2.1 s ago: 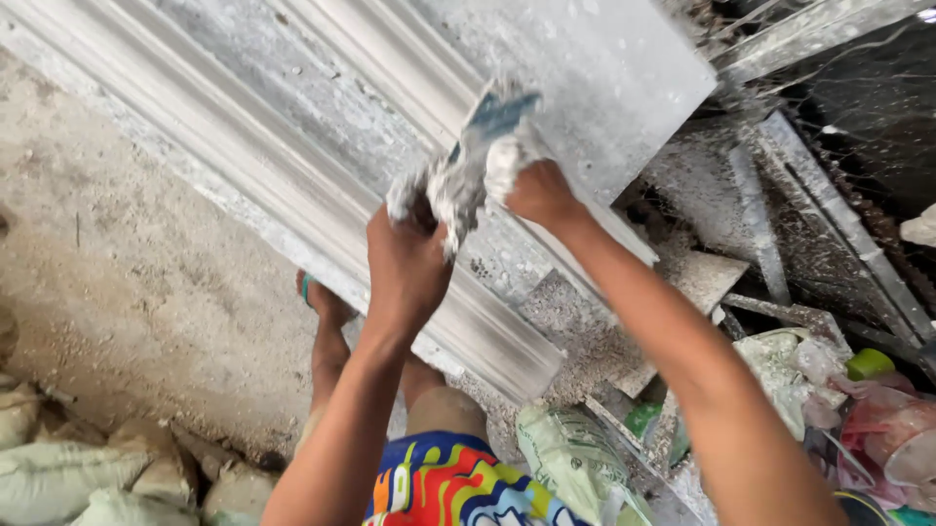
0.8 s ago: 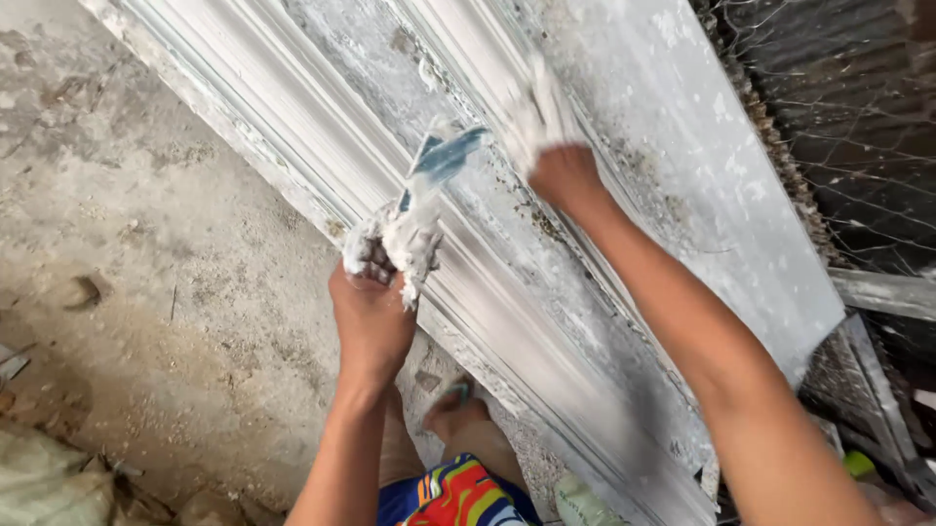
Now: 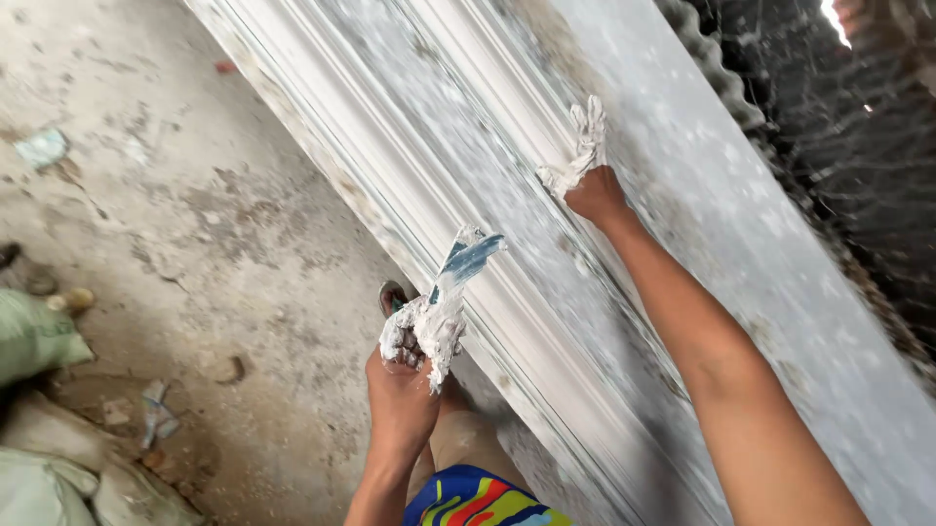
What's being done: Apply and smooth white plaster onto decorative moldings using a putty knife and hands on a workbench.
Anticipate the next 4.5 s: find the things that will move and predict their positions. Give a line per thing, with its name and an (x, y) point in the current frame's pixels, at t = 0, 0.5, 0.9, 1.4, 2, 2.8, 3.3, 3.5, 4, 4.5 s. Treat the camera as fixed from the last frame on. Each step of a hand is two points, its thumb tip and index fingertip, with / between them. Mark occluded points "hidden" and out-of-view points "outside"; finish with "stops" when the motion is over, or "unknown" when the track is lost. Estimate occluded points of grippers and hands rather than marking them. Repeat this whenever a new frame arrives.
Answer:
plaster-coated blue profile scraper: (453, 288) (284, 35) outside outside outside outside outside outside outside outside
left hand: (446, 337)/(439, 311) (272, 83)/(272, 60) outside outside outside outside outside outside outside outside
right hand: (554, 179)/(571, 170) (440, 6)/outside outside outside outside outside outside outside outside outside

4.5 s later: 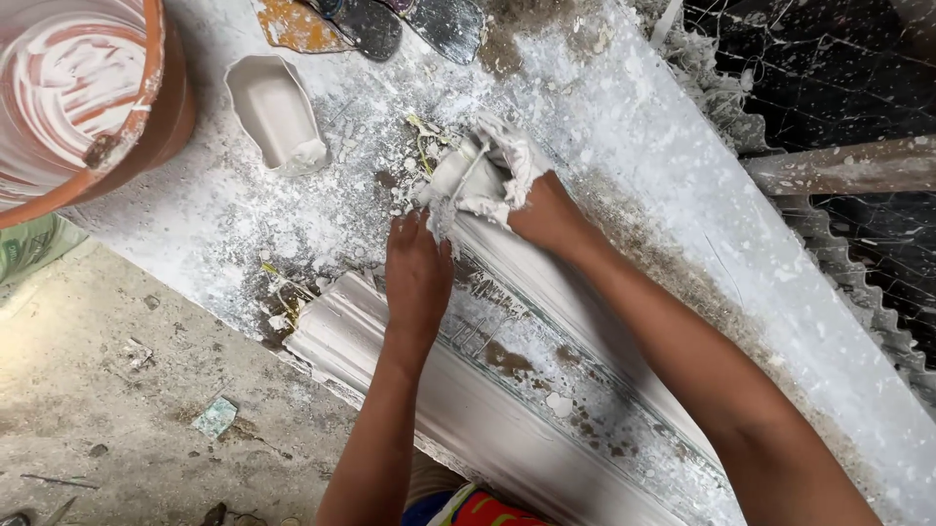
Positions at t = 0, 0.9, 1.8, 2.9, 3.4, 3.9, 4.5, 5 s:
plaster-coated blue profile scraper: (458, 184) (568, 283) (677, 420) outside outside outside outside outside
left hand: (444, 241)/(426, 218) (548, 336)/(541, 305) (672, 472)/(670, 449) outside outside outside outside outside
right hand: (457, 209)/(479, 129) (565, 298)/(580, 235) (696, 429)/(701, 421) outside outside outside outside outside

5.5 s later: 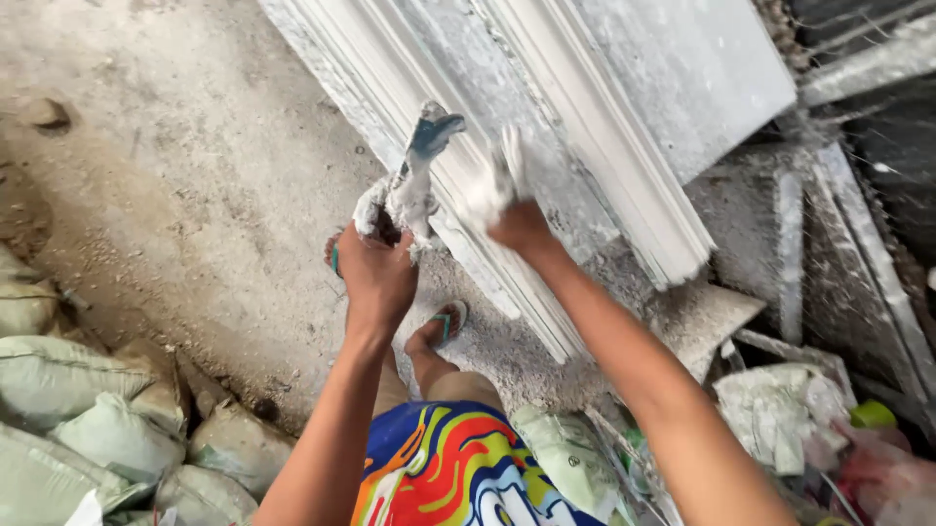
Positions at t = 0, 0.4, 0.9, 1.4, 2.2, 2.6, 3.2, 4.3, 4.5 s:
plaster-coated blue profile scraper: (420, 164) (388, 164) (338, 96) outside outside outside outside hidden hidden
left hand: (408, 224)/(401, 201) (390, 216)/(381, 186) (339, 143)/(329, 112) outside outside outside outside unknown
right hand: (480, 212)/(484, 172) (555, 290)/(540, 243) (398, 69)/outside outside outside outside outside unknown

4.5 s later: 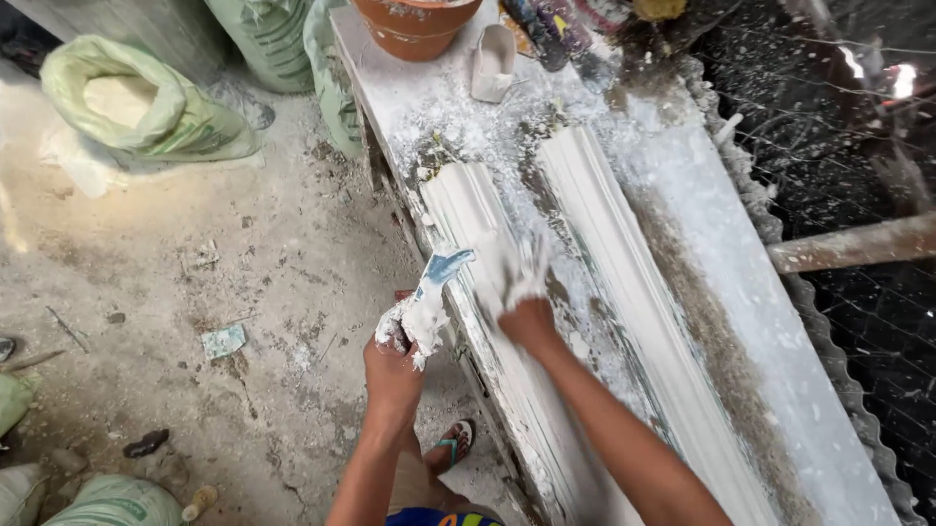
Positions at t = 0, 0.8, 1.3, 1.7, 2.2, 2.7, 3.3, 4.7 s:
plaster-coated blue profile scraper: (434, 286) (454, 163) (455, 151) (453, 145) (455, 145) (483, 218) (527, 353) outside
left hand: (433, 328)/(426, 303) (426, 191)/(426, 169) (431, 191)/(437, 171) (429, 183)/(432, 164) (428, 193)/(428, 170) (454, 259)/(460, 235) (496, 387)/(504, 362) outside
right hand: (501, 306)/(515, 271) (478, 237)/(496, 208) (450, 153)/(483, 122) (445, 141)/(480, 113) (441, 137)/(480, 105) (474, 218)/(505, 184) (534, 378)/(552, 347) outside

